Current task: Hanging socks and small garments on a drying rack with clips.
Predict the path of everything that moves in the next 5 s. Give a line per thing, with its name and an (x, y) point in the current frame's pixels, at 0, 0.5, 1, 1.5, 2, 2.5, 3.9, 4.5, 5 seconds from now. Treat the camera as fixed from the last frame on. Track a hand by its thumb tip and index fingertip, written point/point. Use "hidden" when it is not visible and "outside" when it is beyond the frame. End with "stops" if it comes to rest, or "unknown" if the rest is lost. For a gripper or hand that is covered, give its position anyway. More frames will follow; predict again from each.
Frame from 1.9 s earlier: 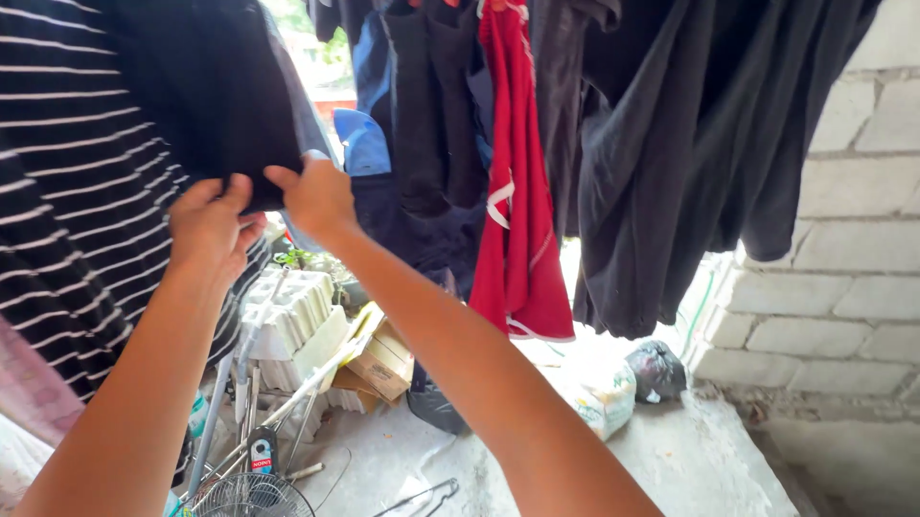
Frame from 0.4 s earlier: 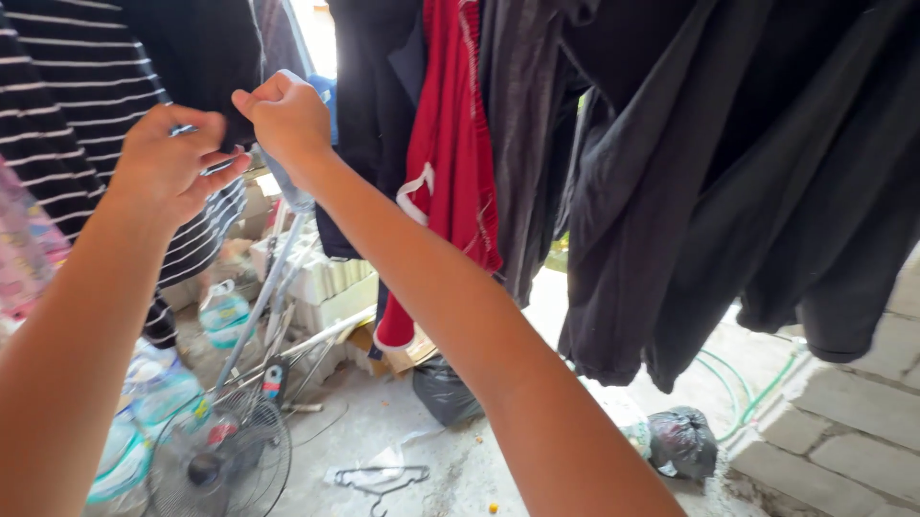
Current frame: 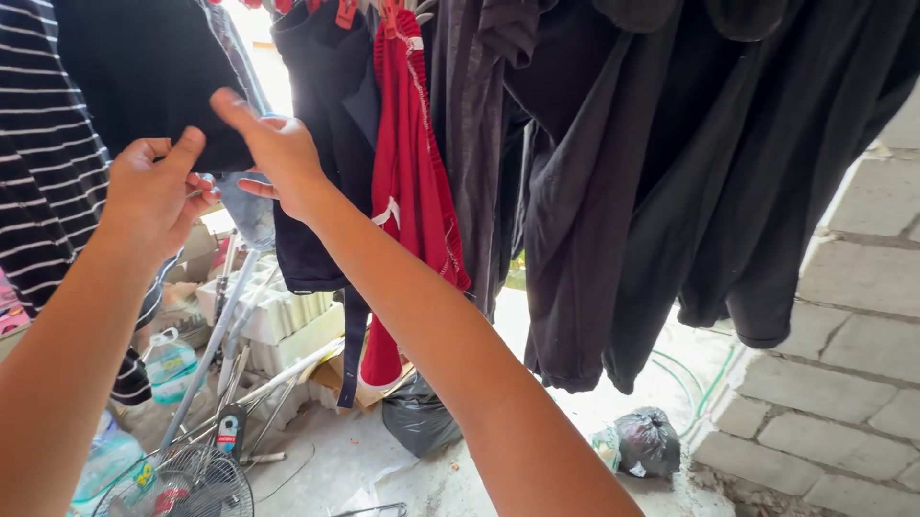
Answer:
left hand: (178, 137)/(181, 146) (143, 234)/(137, 201) outside unknown
right hand: (237, 98)/(238, 130) (162, 218)/(146, 171) outside unknown

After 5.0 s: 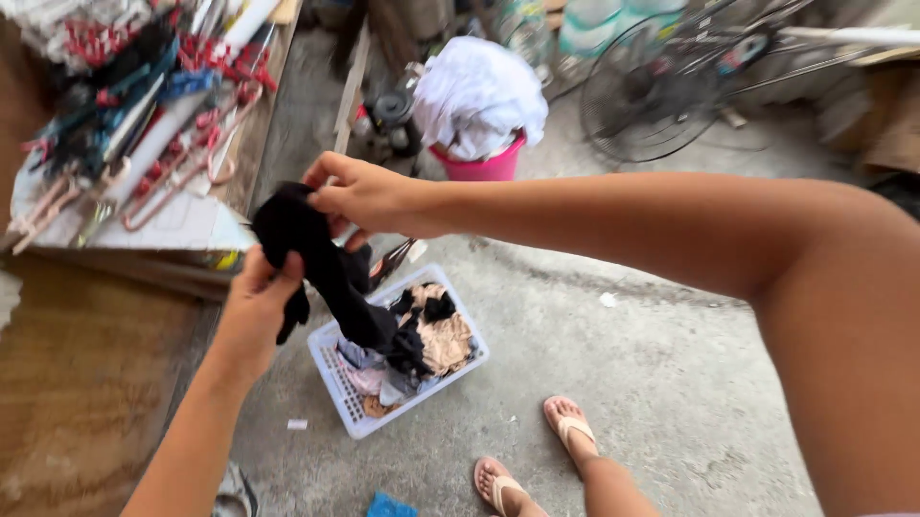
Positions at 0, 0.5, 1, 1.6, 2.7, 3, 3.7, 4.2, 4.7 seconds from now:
black sock with small logo: (319, 258) (459, 101) outside outside outside outside outside outside outside
black sock: (359, 313) (551, 248) outside outside outside outside outside outside outside
left hand: (300, 255)/(309, 249) (527, 48)/(499, 44) outside outside outside outside unknown
right hand: (309, 199)/(305, 193) (560, 39)/(538, 28) outside unknown

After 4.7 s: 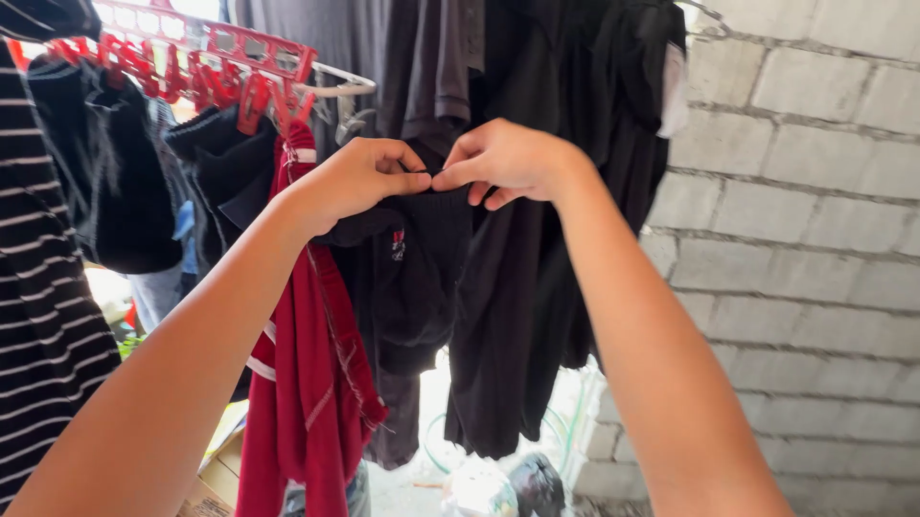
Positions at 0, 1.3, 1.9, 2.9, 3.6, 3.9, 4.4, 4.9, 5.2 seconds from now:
black sock with small logo: (410, 266) (67, 194) (68, 179) (136, 179) (150, 197) (129, 194) (181, 156) (190, 149) (191, 157)
black sock: (414, 302) outside outside (4, 173) outside outside outside stops
red plastic clip hanger: (201, 50) (201, 50) (165, 6) outside outside stops
left hand: (426, 183)/(422, 182) (95, 108)/outside (94, 96)/outside (104, 71)/(116, 82) (120, 106)/(43, 73) (103, 60)/(91, 60) (130, 152)/(144, 133) (102, 126)/(116, 127) (120, 122)/(115, 124)
right hand: (439, 185)/(449, 184) (69, 75)/(132, 130) (70, 8)/(107, 38) (103, 18)/(107, 33) (108, 79)/(134, 53) (104, 101)/(100, 121) (163, 141)/(183, 137) (252, 122)/(248, 147) (238, 124)/(226, 116)

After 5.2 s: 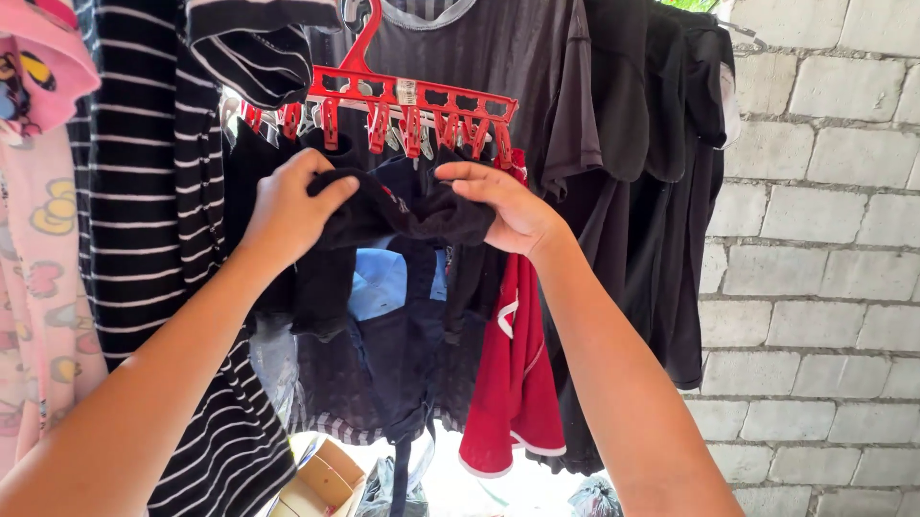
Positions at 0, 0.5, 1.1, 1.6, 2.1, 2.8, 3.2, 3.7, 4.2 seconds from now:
black sock with small logo: (407, 213) (390, 197) (413, 253) (399, 250) (379, 256) (395, 249) (421, 243) (431, 243) (408, 238)
red plastic clip hanger: (391, 93) (391, 93) (391, 93) (391, 93) (364, 61) (376, 65) (391, 66) (386, 76) (372, 78)
left hand: (351, 182)/(333, 183) (341, 272)/(351, 240) (403, 187)/(385, 171) (390, 179)/(381, 182) (396, 153)/(375, 146) (404, 160)/(391, 149) (420, 145)/(392, 143) (405, 127)/(401, 132) (394, 183)/(380, 169)
right hand: (460, 181)/(441, 174) (502, 101)/(477, 109) (402, 174)/(417, 181) (398, 168)/(406, 172) (414, 87)/(408, 118) (412, 81)/(410, 91) (425, 93)/(419, 95) (419, 102)/(409, 114) (406, 180)/(402, 182)

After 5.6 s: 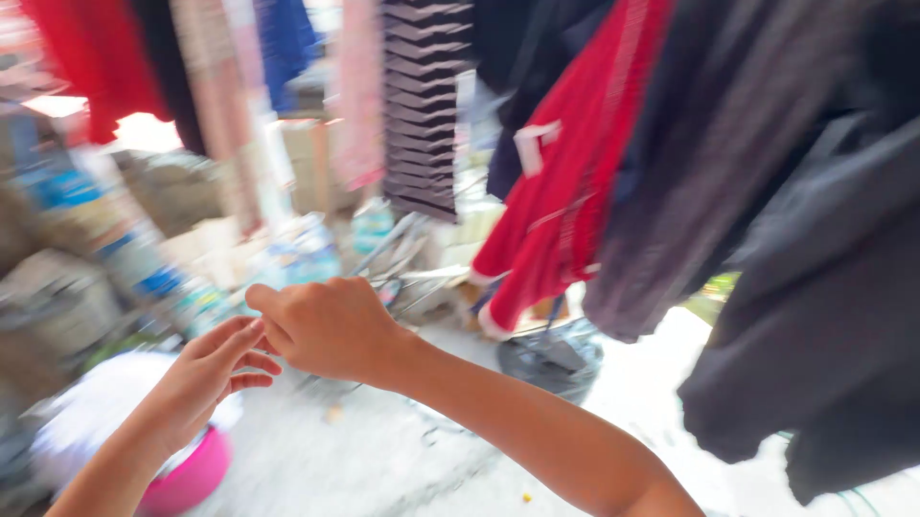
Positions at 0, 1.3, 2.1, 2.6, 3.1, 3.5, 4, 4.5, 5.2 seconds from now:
plain black sock: hidden outside outside outside outside outside outside (204, 484) (305, 281)
left hand: (254, 323)/(276, 330) outside outside outside outside outside outside (72, 492)/(85, 477) (264, 203)/(255, 202)
right hand: (265, 323)/(273, 313) outside outside outside outside outside outside (81, 476)/(145, 447) (312, 245)/(326, 199)

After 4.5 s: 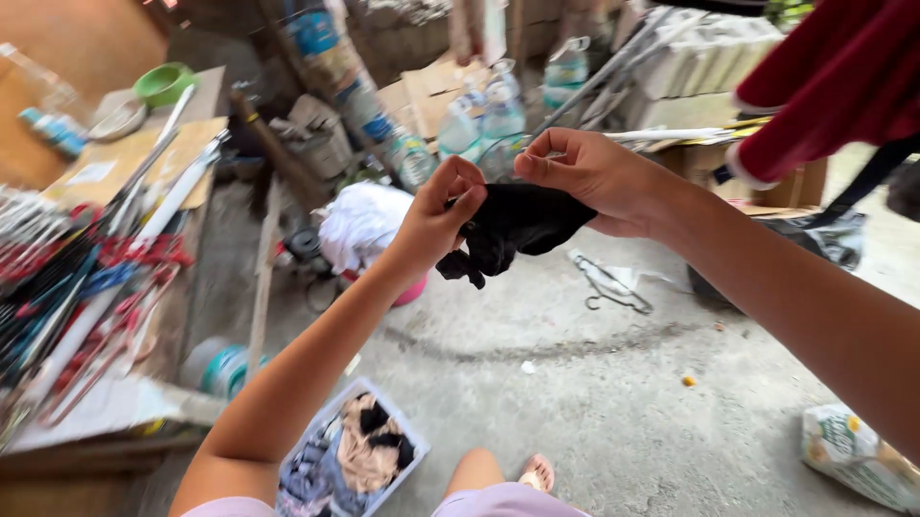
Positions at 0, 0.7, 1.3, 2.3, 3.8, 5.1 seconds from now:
plain black sock: (525, 218) (573, 113) outside outside outside outside
left hand: (484, 190)/(481, 190) (570, 37)/(560, 38) outside outside outside outside
right hand: (524, 158)/(525, 169) (609, 67)/(622, 30) outside outside outside outside

